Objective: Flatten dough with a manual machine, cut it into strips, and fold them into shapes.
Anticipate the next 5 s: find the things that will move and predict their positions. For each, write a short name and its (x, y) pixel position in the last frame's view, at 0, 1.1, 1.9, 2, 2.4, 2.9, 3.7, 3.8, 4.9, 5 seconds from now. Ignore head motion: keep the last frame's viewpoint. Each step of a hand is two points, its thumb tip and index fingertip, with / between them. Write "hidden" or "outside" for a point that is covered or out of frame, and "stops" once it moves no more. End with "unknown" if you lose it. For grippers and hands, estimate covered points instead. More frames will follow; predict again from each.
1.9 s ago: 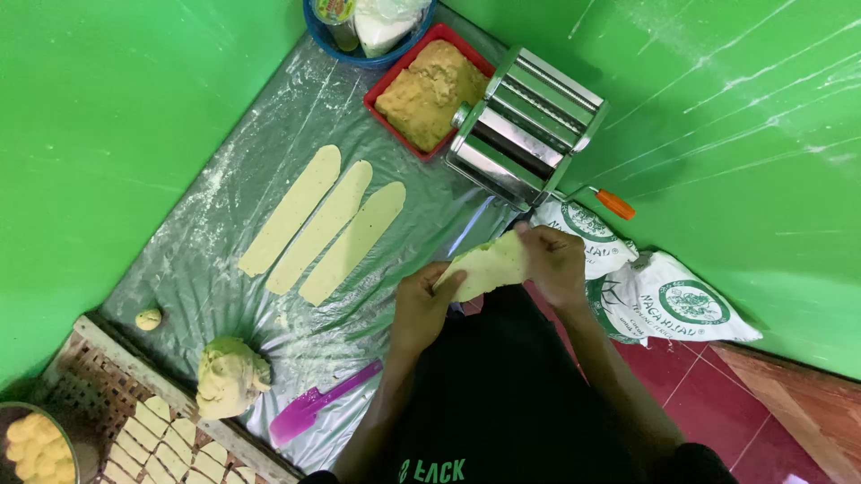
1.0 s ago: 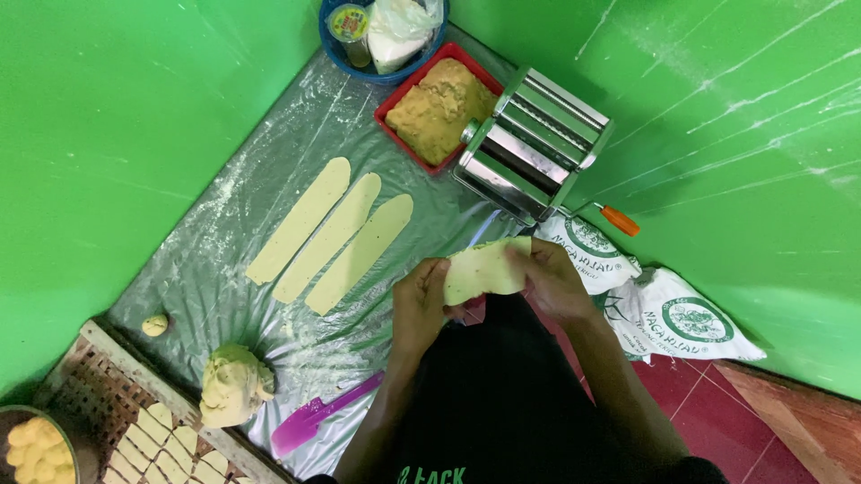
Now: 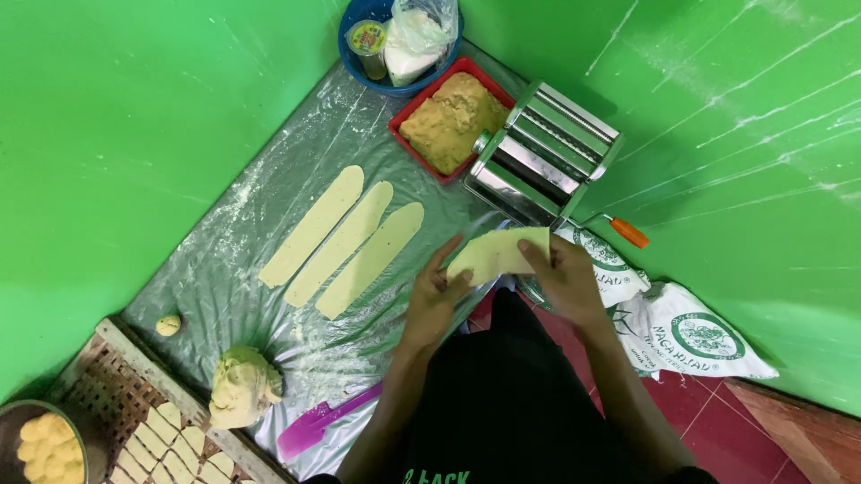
pale yellow dough sheet: (498, 253) (497, 265) (493, 268) (493, 270) (490, 261) (491, 264) (500, 275) stops
left hand: (468, 272)/(460, 239) (478, 264)/(486, 242) (476, 255)/(473, 250) (477, 257)/(477, 253) (492, 270)/(486, 250) (497, 281)/(496, 260) (508, 297)/(506, 288) (508, 293)/(508, 286) (503, 285)/(502, 290) (507, 294)/(502, 292)
right hand: (522, 244)/(526, 270) (518, 251)/(509, 250) (508, 256)/(501, 256) (505, 256)/(496, 256) (506, 261)/(504, 255) (490, 259)/(499, 245) (498, 254)/(478, 254) (502, 253)/(481, 250) (495, 256)/(519, 283) (492, 260)/(521, 281)

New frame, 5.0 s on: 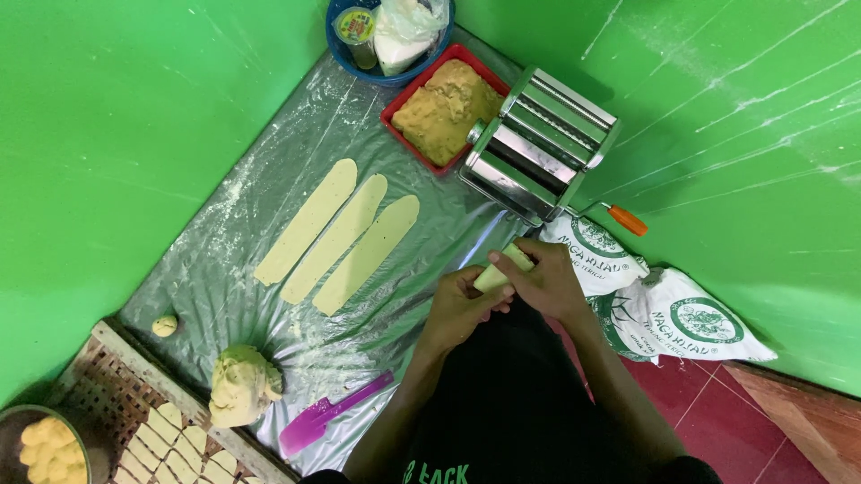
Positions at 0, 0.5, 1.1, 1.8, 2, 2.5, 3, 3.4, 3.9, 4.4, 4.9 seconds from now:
pale yellow dough sheet: (502, 269) (509, 268) (514, 243) (508, 236) (508, 234) (514, 233) (517, 237) (515, 228) (507, 229) (503, 244) (498, 241)
left hand: (508, 289)/(503, 288) (503, 278)/(503, 281) (497, 251)/(498, 256) (507, 226)/(505, 246) (505, 227)/(504, 248) (489, 233)/(506, 241) (490, 245)/(504, 237) (498, 240)/(503, 231) (498, 238)/(494, 226) (499, 239)/(499, 237) (489, 225)/(489, 248)
right hand: (493, 256)/(523, 277) (502, 252)/(521, 268) (514, 226)/(533, 245) (510, 210)/(525, 239) (514, 206)/(530, 235) (530, 201)/(539, 235) (534, 208)/(533, 227) (516, 222)/(521, 218) (506, 242)/(508, 236) (507, 247)/(511, 252) (509, 222)/(507, 252)

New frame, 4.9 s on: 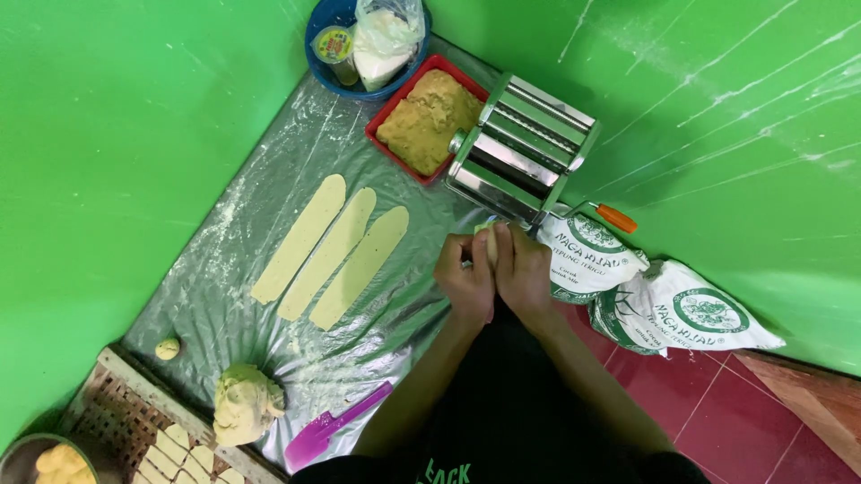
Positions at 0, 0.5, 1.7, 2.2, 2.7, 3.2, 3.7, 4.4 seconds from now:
pale yellow dough sheet: (488, 243) (499, 220) (509, 154) (507, 161) (506, 164) (511, 165) (512, 160) (514, 148)
pasta machine crank with orange grip: (615, 216) (615, 216) (615, 216) (600, 210) (575, 253) (564, 287) (587, 287) (640, 199)
left hand: (478, 229)/(480, 251) (483, 198)/(489, 210) (500, 168)/(499, 157) (498, 175)/(501, 157) (497, 176)/(503, 154) (514, 170)/(516, 157) (513, 166)/(513, 154) (516, 156)/(517, 146)
right hand: (498, 224)/(499, 253) (489, 214)/(509, 229) (561, 181)/(567, 162) (588, 212)/(598, 186) (554, 243)/(569, 249) (549, 283)/(558, 293) (562, 281)/(578, 296) (618, 194)/(625, 199)

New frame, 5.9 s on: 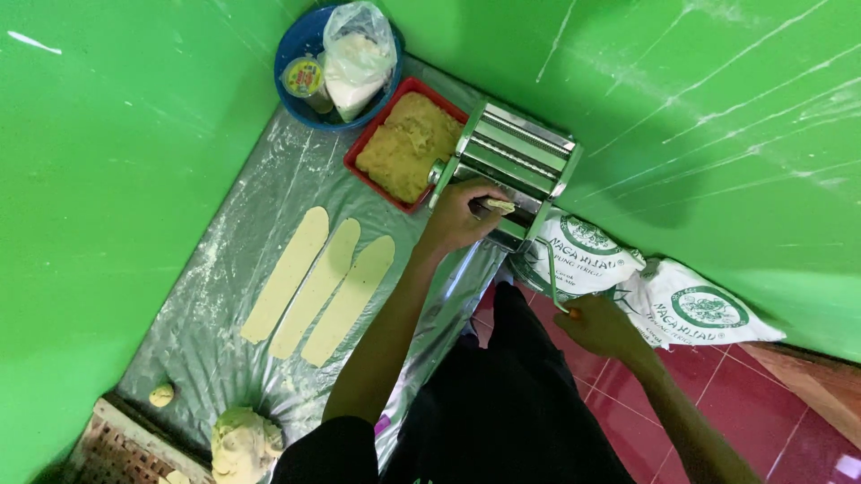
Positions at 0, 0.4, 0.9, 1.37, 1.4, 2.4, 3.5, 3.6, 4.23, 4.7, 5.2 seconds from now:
pale yellow dough sheet: (498, 206) (501, 198) (500, 196) (497, 213) (497, 211) (514, 210) (506, 192) (505, 188) (485, 229) (480, 240) (477, 242)
pasta machine crank with orange grip: (584, 319) (639, 268) (626, 218) (598, 232) (598, 231) (573, 303) (649, 198) (640, 192) (577, 254) (569, 307) (614, 294)
left hand: (500, 214)/(506, 204) (501, 209)/(509, 197) (501, 205)/(509, 194) (462, 222)/(460, 218) (472, 226)/(460, 216) (478, 231)/(478, 235) (489, 204)/(482, 201) (490, 200)/(484, 203) (487, 212)/(482, 222) (474, 223)/(472, 230) (480, 236)/(470, 236)
right hand: (554, 316)/(577, 327) (606, 268)/(621, 271) (606, 215)/(614, 219) (576, 227)/(587, 237) (575, 227)/(588, 237) (545, 302)/(566, 314) (623, 198)/(635, 203) (614, 195)/(620, 200) (561, 251)/(573, 263) (542, 301)/(560, 310) (582, 296)/(600, 306)

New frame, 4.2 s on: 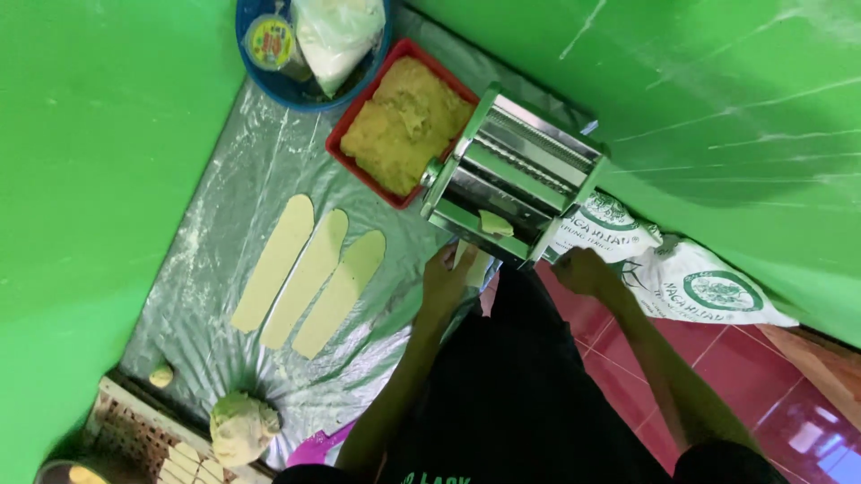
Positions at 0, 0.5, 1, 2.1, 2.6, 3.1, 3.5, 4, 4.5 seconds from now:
pale yellow dough sheet: (474, 255) (468, 270) (464, 273) (456, 276) (452, 279) (450, 286) (449, 282) (457, 283) (461, 277)
pasta machine crank with orange grip: (573, 269) (560, 334) (602, 344) (616, 223) (568, 268) (554, 324) (576, 336) (652, 263) (647, 209)
left hand: (476, 241)/(471, 244) (461, 255)/(461, 256) (466, 272)/(458, 264) (451, 287)/(449, 279) (447, 295)/(445, 285) (441, 303)/(442, 291) (441, 301)/(442, 290) (444, 317)/(447, 299) (450, 313)/(451, 296)
right hand: (556, 267)/(568, 276) (532, 327)/(550, 333) (570, 345)/(588, 353) (592, 223)/(601, 227) (548, 259)/(560, 272) (530, 320)/(554, 331) (549, 331)/(575, 347) (627, 257)/(635, 251) (623, 207)/(631, 212)

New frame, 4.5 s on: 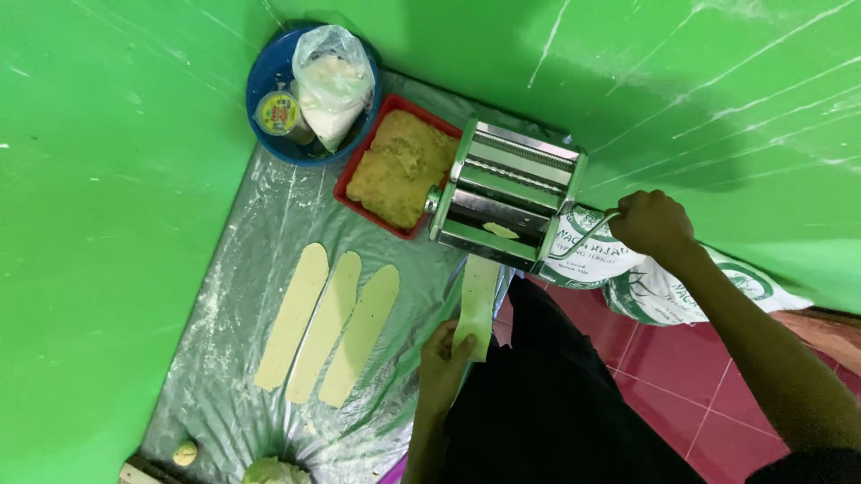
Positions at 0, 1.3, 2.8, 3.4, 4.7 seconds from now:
pale yellow dough sheet: (478, 304) (479, 333) (449, 351) (433, 347) (427, 344)
pasta machine crank with orange grip: (640, 218) (637, 315) (684, 237) stops
left hand: (472, 341)/(470, 325) (475, 379)/(474, 366) (420, 408)/(412, 401) (396, 413)/(389, 407) (391, 426)/(371, 426)
right hand: (619, 218)/(626, 223) (607, 317)/(625, 325) (476, 287)/(479, 284) (462, 264)/(456, 260) (459, 250)/(454, 244)

